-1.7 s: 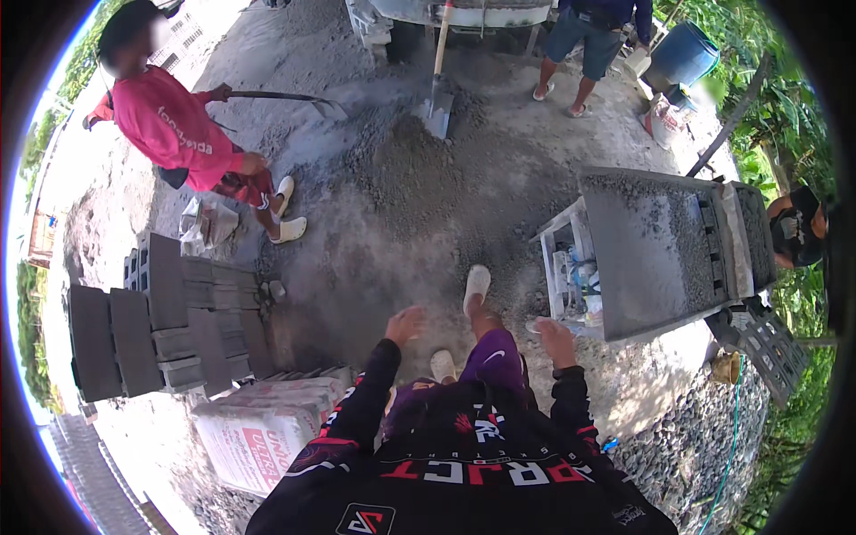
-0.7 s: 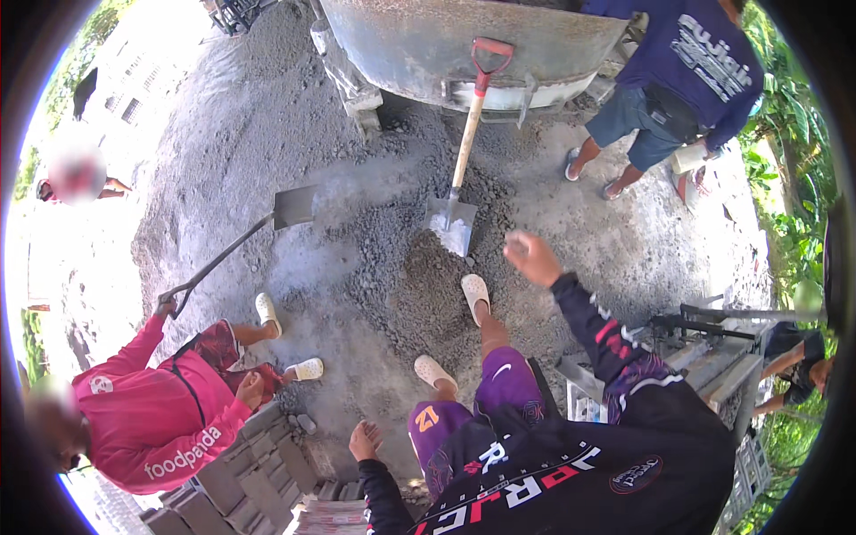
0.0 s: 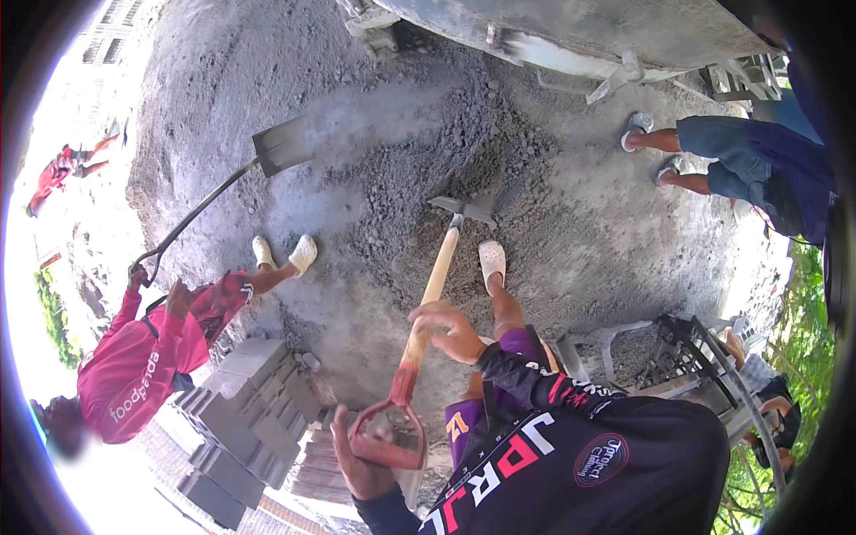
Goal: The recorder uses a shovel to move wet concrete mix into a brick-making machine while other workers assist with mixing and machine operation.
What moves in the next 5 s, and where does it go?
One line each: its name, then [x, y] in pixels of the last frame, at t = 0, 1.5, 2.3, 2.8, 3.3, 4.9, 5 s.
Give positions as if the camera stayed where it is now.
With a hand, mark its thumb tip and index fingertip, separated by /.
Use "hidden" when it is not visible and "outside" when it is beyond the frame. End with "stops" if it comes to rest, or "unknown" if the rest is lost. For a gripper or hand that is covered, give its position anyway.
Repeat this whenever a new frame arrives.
wooden shovel with red D-handle: [432, 294] [496, 332] [502, 266] [498, 302] [493, 299] [494, 347] [493, 348]
left hand: [333, 434]/[353, 406] [420, 473]/[431, 471] [472, 412]/[483, 409] [451, 451]/[461, 451] [450, 430]/[459, 429] [446, 423]/[444, 434] [417, 427]/[417, 437]
right hand: [426, 330]/[424, 314] [458, 372]/[479, 354] [500, 320]/[522, 295] [511, 366]/[541, 347] [510, 357]/[540, 345] [514, 379]/[537, 384] [490, 385]/[515, 389]

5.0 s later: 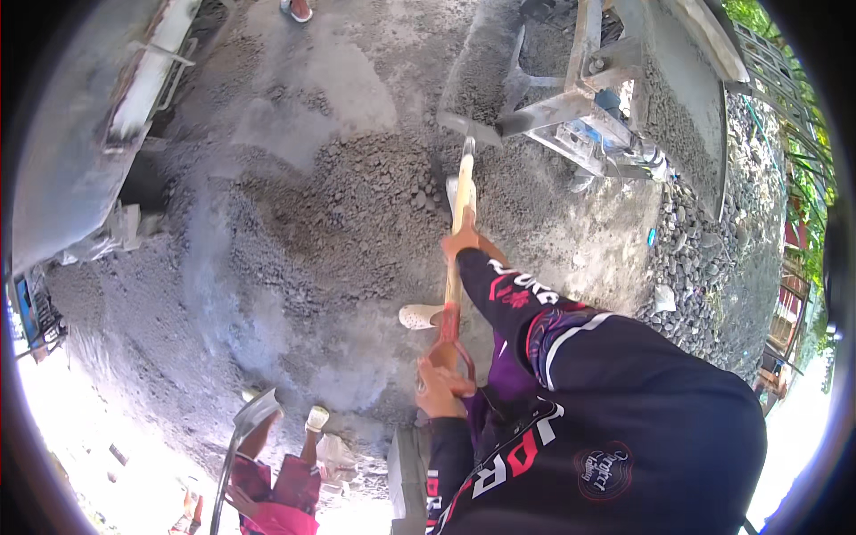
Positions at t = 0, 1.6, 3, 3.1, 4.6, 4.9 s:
wooden shovel with red D-handle: [459, 225] [450, 292] [483, 329] [484, 335] [576, 309] [527, 340]
left hand: [428, 369]/[449, 376] [441, 437]/[447, 431] [490, 473]/[508, 465] [492, 481]/[510, 472] [554, 386]/[556, 392] [499, 437]/[507, 442]
right hand: [450, 244]/[475, 212] [444, 317]/[464, 287] [462, 312]/[471, 297] [466, 318]/[473, 307] [558, 280]/[555, 277] [503, 319]/[520, 304]

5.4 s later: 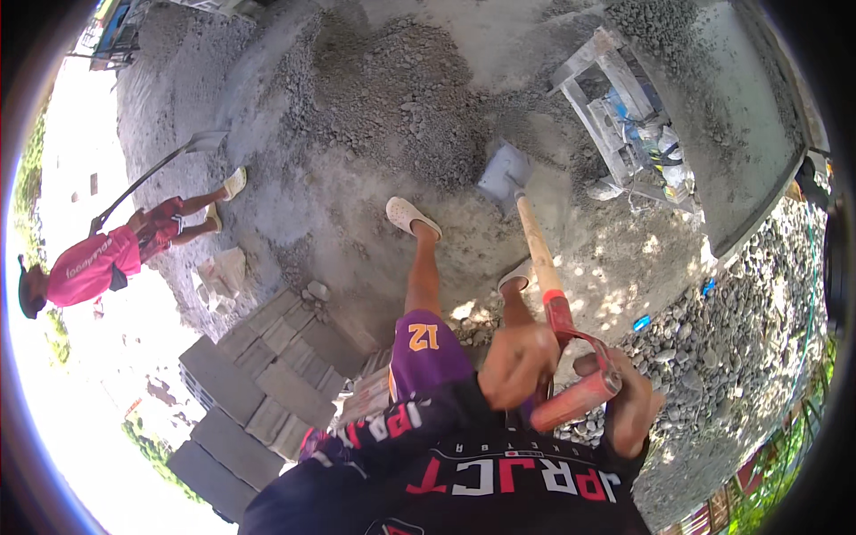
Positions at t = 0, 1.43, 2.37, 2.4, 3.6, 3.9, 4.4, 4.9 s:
wooden shovel with red D-handle: [538, 251] [399, 183] [461, 253] [456, 250] [475, 93] [403, 92] [371, 180] [334, 287]
left hand: [552, 343]/[550, 349] [410, 160]/[416, 159] [440, 220]/[440, 226] [447, 228]/[447, 233] [479, 82]/[480, 86] [406, 76]/[404, 83] [408, 194]/[417, 187] [351, 342]/[369, 340]
right hand: [620, 369]/[591, 371] [526, 311]/[508, 325] [538, 340]/[523, 354] [542, 350]/[527, 363] [568, 173]/[555, 184] [476, 198]/[487, 217] [471, 361]/[472, 354] [389, 322]/[390, 337]

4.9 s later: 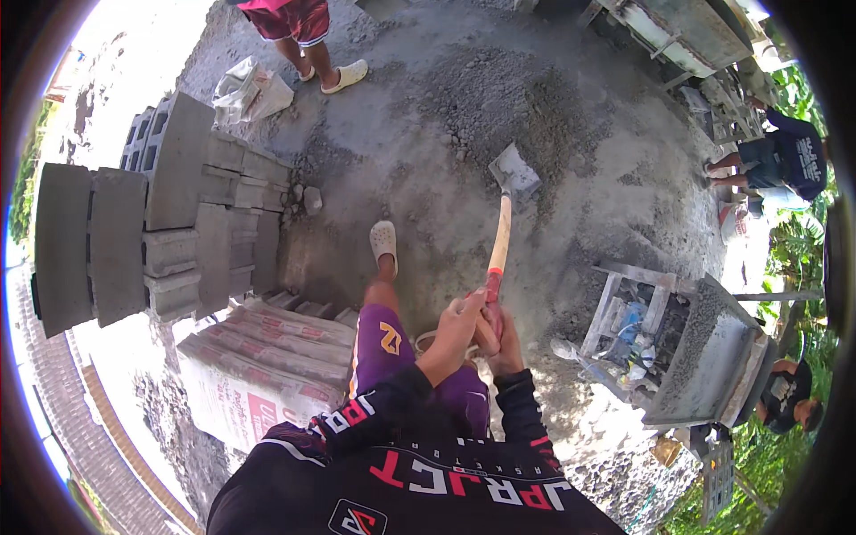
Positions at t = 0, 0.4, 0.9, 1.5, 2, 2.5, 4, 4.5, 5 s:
wooden shovel with red D-handle: [502, 243] [374, 218] [355, 159] [323, 169] [259, 200] [334, 180] [301, 278] [296, 225] [336, 165]
left hand: [481, 296]/[482, 306] [250, 248]/[251, 238] [259, 181]/[253, 169] [199, 224]/[216, 233] [139, 246]/[156, 249] [211, 242]/[237, 249] [240, 384]/[242, 400] [251, 317]/[252, 322] [226, 259]/[229, 263]
right hand: [507, 308]/[478, 316] [429, 204]/[431, 215] [408, 152]/[406, 158] [367, 161]/[367, 168] [286, 197]/[287, 205] [373, 167]/[376, 173] [309, 280]/[312, 283] [297, 219]/[299, 219] [346, 158]/[348, 163]

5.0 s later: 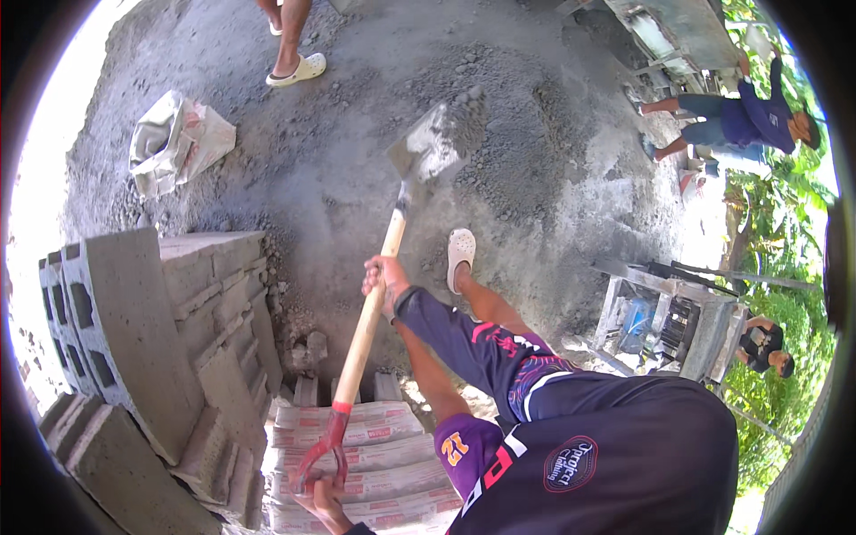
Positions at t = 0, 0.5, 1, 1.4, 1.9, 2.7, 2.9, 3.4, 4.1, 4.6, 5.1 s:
wooden shovel with red D-handle: [377, 294] [403, 303] [472, 199] [486, 217] [503, 230] [578, 247] [560, 239] [609, 267] [574, 243] [588, 252] [575, 247]
left hand: [318, 484]/[320, 481] [323, 439]/[343, 441] [373, 262]/[372, 271] [405, 187]/[382, 182] [438, 246]/[424, 247] [572, 238]/[562, 243] [531, 292]/[517, 287] [643, 225]/[632, 222] [562, 263]/[553, 255] [606, 240]/[597, 240] [576, 250]/[563, 246]
right hand: [367, 262]/[374, 270] [386, 291]/[385, 297] [494, 221]/[497, 222] [624, 369]/[613, 365] [491, 467]/[508, 456] [614, 382]/[604, 383] [577, 414]/[571, 416] [615, 389]/[608, 387] [584, 414]/[575, 413] [614, 396]/[608, 394] [571, 418]/[563, 417]

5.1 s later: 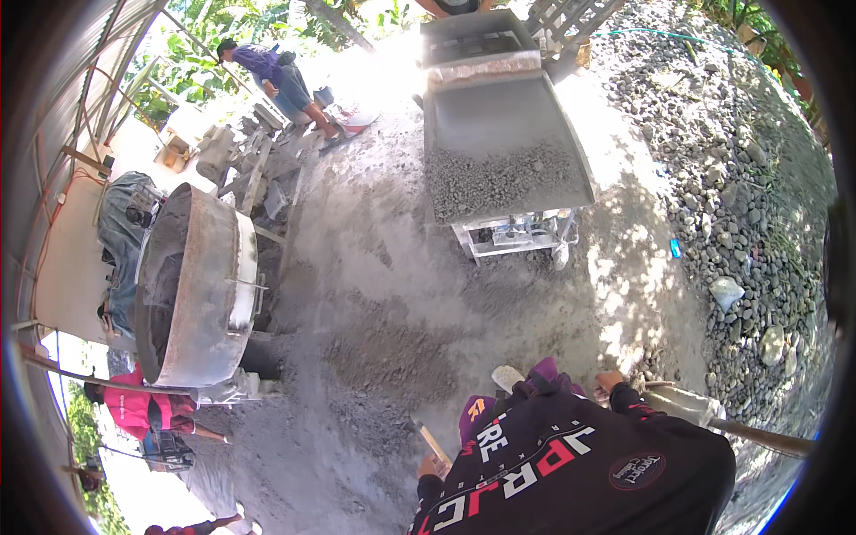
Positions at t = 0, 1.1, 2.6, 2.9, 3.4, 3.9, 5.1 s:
left hand: [433, 453]/[435, 453] [437, 463]/[440, 463] [470, 483]/[456, 479] [468, 486]/[456, 481] [466, 479]/[463, 477] [440, 456]/[442, 454] [457, 473]/[455, 471]
right hand: [596, 377]/[595, 383] [525, 249]/[529, 235] [508, 192]/[510, 176] [505, 196]/[510, 179] [508, 192]/[510, 175] [513, 198]/[515, 180] [508, 200]/[510, 181]

